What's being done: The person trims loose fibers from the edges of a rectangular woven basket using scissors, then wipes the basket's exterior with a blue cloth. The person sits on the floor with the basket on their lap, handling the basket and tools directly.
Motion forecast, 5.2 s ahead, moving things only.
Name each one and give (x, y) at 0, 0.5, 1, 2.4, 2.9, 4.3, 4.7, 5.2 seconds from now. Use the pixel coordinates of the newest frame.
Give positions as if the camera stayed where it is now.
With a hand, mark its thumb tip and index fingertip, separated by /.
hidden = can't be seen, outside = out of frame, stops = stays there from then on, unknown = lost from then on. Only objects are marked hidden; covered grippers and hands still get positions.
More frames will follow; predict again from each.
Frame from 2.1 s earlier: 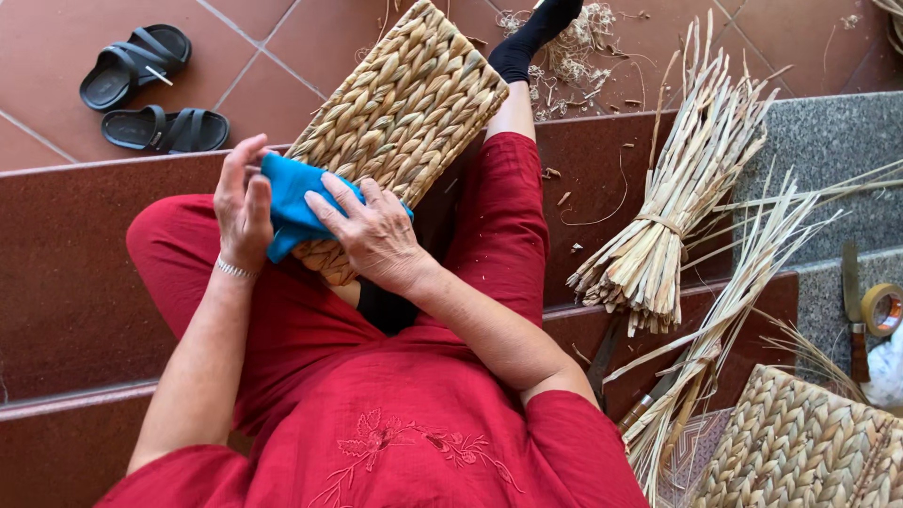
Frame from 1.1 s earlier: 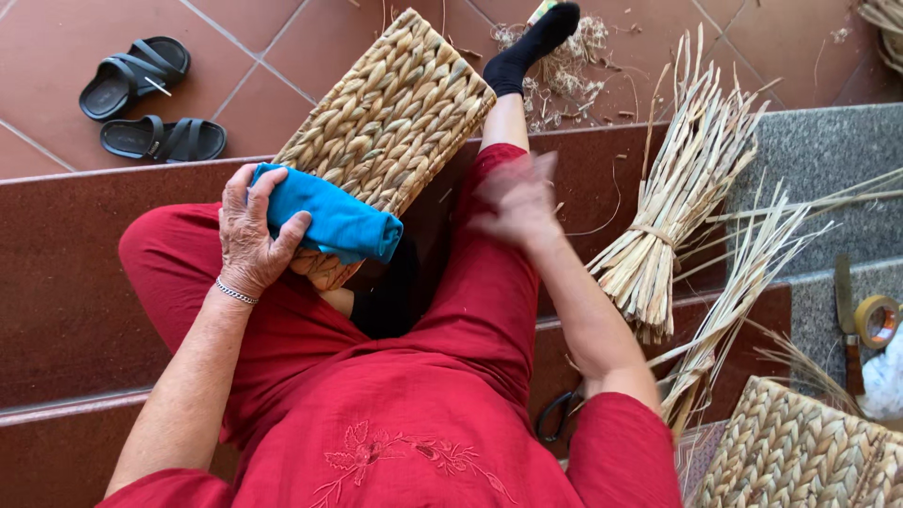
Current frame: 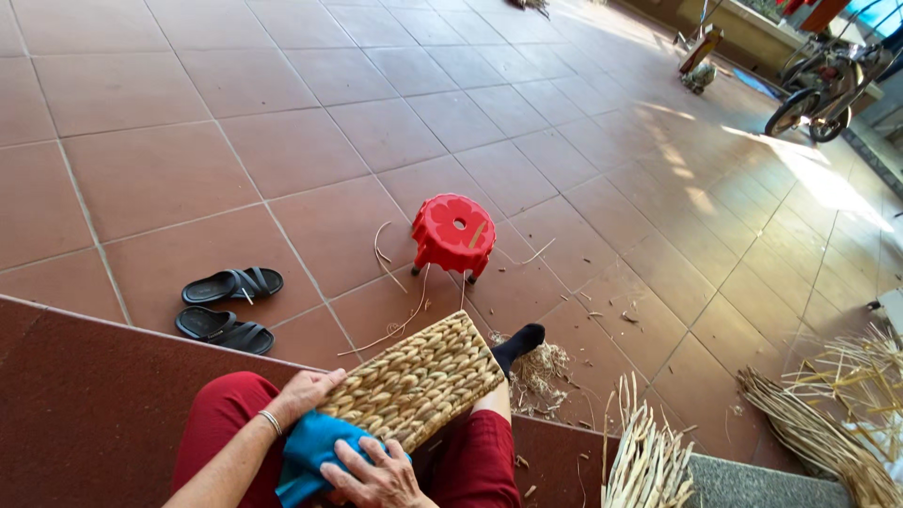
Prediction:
rectangular woven basket: (406, 388) (387, 409) (392, 410) (392, 410) (389, 405) (407, 386) (395, 393) (401, 392)
blue cloth: (322, 454) (423, 357) (491, 352) (446, 372) (481, 374) (347, 452) (476, 375) (442, 401)
left hand: (358, 361)/(359, 385) (358, 363)/(350, 399) (353, 365)/(346, 394) (354, 365)/(344, 391) (354, 358)/(346, 386) (356, 356)/(344, 382) (349, 363)/(341, 392) (343, 362)/(345, 390)
right hand: (364, 461)/(341, 446) (439, 385)/(434, 368) (487, 376)/(489, 359) (455, 395)/(452, 370) (461, 386)/(485, 351) (390, 482)/(371, 431) (473, 406)/(484, 365) (461, 438)/(451, 391)

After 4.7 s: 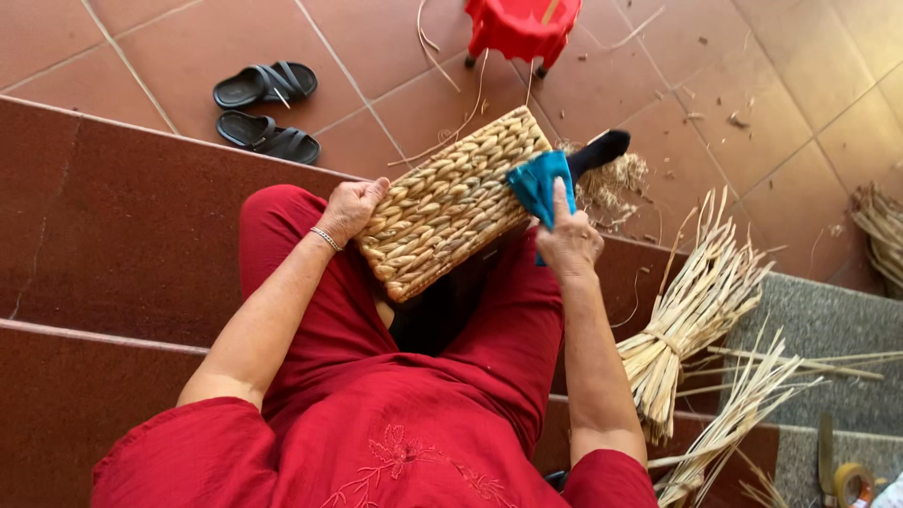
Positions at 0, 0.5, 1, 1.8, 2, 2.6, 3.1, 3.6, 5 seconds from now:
blue cloth: (540, 186) (501, 214) (426, 275) (536, 138) (482, 155) (504, 179) (552, 174) (503, 183) (552, 155)
left hand: (396, 173)/(391, 203) (390, 172)/(396, 201) (392, 172)/(397, 202) (394, 157)/(400, 193) (386, 143)/(412, 183) (385, 135)/(404, 181) (388, 135)/(393, 181) (390, 137)/(395, 184) (404, 145)/(407, 176)
right hand: (535, 220)/(551, 174) (519, 251)/(511, 204) (467, 298)/(443, 260) (523, 160)/(542, 116) (492, 193)/(501, 149) (506, 211)/(523, 164) (532, 192)/(559, 147) (512, 215)/(519, 165) (535, 176)/(565, 129)

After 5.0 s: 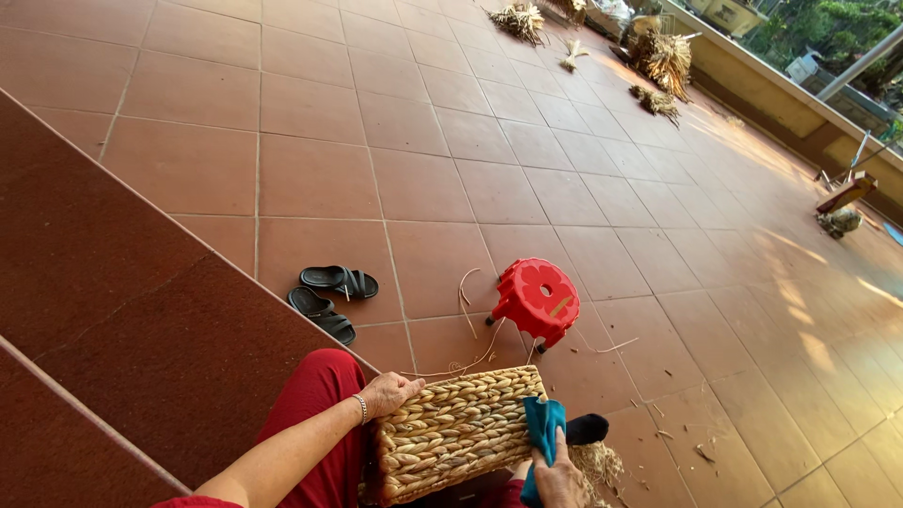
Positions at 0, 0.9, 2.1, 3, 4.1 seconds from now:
rectangular woven basket: (459, 433) (478, 423) (470, 461) (491, 446) (467, 455)
blue cloth: (543, 430) (420, 446) (564, 480) (421, 483) (542, 409)
left hand: (436, 376)/(425, 401) (437, 376)/(424, 398) (470, 407)/(442, 424) (443, 423)/(434, 434) (449, 415)/(433, 447)
right hand: (526, 444)/(557, 412) (433, 470)/(431, 419) (553, 476)/(589, 463) (445, 496)/(437, 461) (533, 434)/(548, 410)

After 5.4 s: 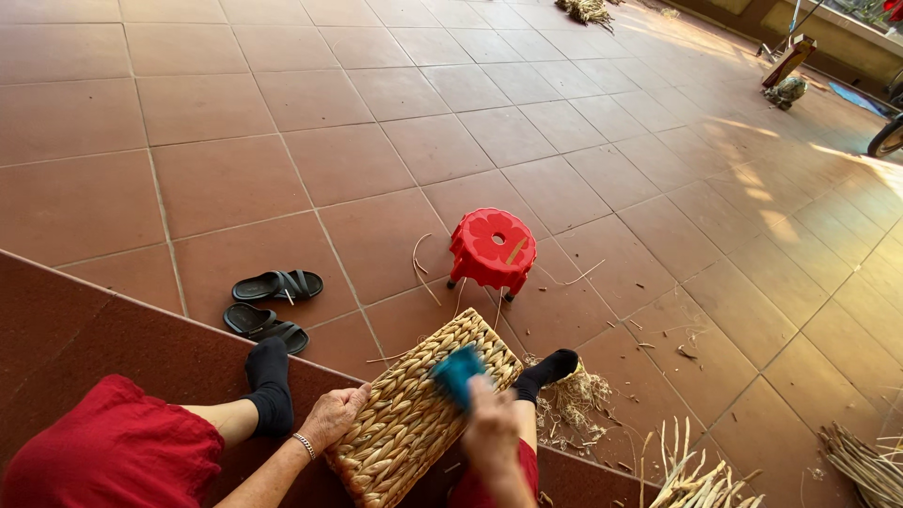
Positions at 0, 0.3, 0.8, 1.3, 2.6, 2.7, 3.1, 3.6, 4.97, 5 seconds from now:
rectangular woven basket: (412, 409) (428, 396) (438, 392) (429, 394) (436, 384) (434, 392) (419, 398) (428, 425) (420, 419) (418, 425)
blue cloth: (459, 375) (416, 408) (368, 456) (400, 381) (401, 435) (375, 491) (502, 363) (492, 450) (325, 476) (311, 497)
left hand: (378, 379)/(370, 411) (378, 381)/(371, 406) (379, 375)/(371, 403) (374, 368)/(371, 400) (367, 383)/(371, 402) (368, 385)/(372, 403) (396, 378)/(394, 378) (455, 355)/(437, 374) (326, 411)/(336, 430) (327, 410)/(335, 431)
right hand: (482, 406)/(473, 380) (459, 427)/(443, 404) (415, 460)/(396, 430) (434, 404)/(422, 381) (438, 460)/(426, 428) (410, 494)/(393, 463) (508, 397)/(511, 368) (490, 483)/(506, 454) outside/(354, 477) outside/(350, 482)

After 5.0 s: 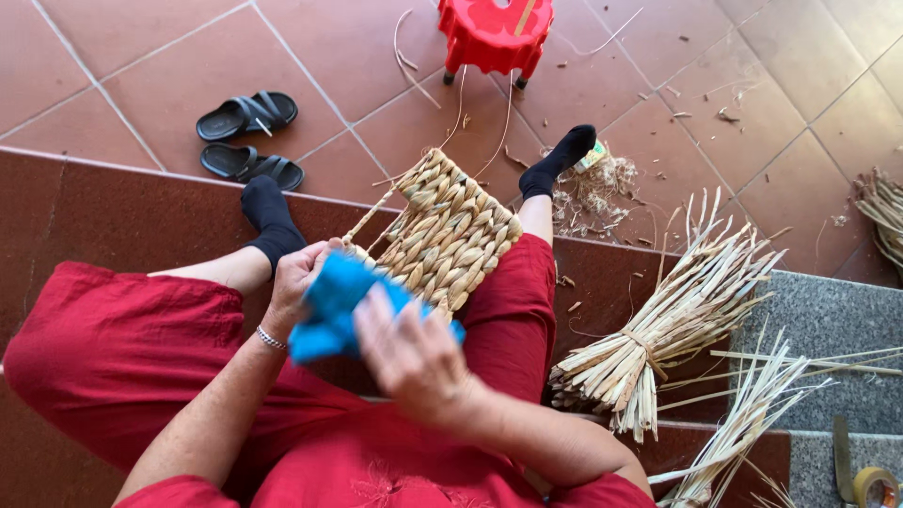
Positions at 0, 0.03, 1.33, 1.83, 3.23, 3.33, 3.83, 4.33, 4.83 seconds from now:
blue cloth: (346, 310) (338, 330) (384, 320) stops
left hand: (335, 246)/(352, 261) (335, 245)/(352, 261) (359, 237)/(381, 256) (404, 173)/(402, 183) (390, 174)/(399, 190) (394, 179)/(400, 190) (398, 187)/(391, 183) (383, 172)/(385, 180) (382, 174)/(385, 182)
right hand: (392, 342)/(374, 307) (390, 346)/(371, 312) (435, 349)/(403, 315) (434, 338)/(404, 307) (435, 331)/(404, 303) (435, 331)/(404, 303) (435, 333)/(405, 302) (436, 335)/(404, 305) (428, 323)/(398, 300)

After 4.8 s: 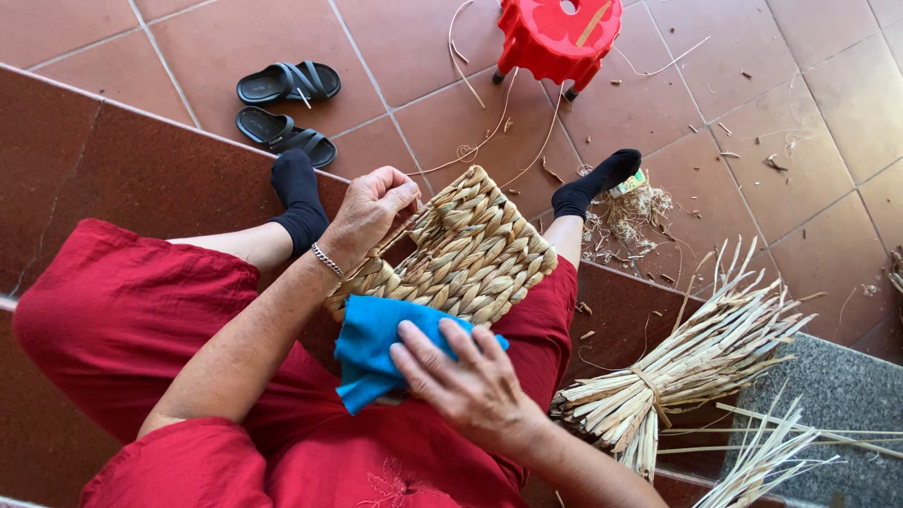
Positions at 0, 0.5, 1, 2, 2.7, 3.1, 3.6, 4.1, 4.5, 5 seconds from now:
rectangular woven basket: (454, 257) (459, 261) (416, 275) (454, 259) (441, 247) (438, 239) (428, 244) (436, 242) (441, 252) (447, 257)
black-handled scissors: hidden outside outside outside (599, 400) (441, 235) (408, 207) (479, 171) (619, 285) (576, 321)
left hand: (414, 185)/(416, 194) (403, 194)/(404, 202) (357, 209)/(354, 216) (405, 190)/(407, 193) (416, 172)/(415, 177) (417, 167)/(414, 170) (424, 171)/(417, 173) (382, 152)/(378, 131) (406, 203)/(406, 207) (401, 213)/(400, 221)
right hand: (439, 359)/(412, 331) (410, 380)/(388, 349) (579, 439)/(589, 427) outside (591, 439)/(637, 395) (519, 286)/(533, 220) (510, 247)/(500, 178) (544, 223)/(570, 160) (609, 284)/(631, 278) (549, 318)/(581, 307)

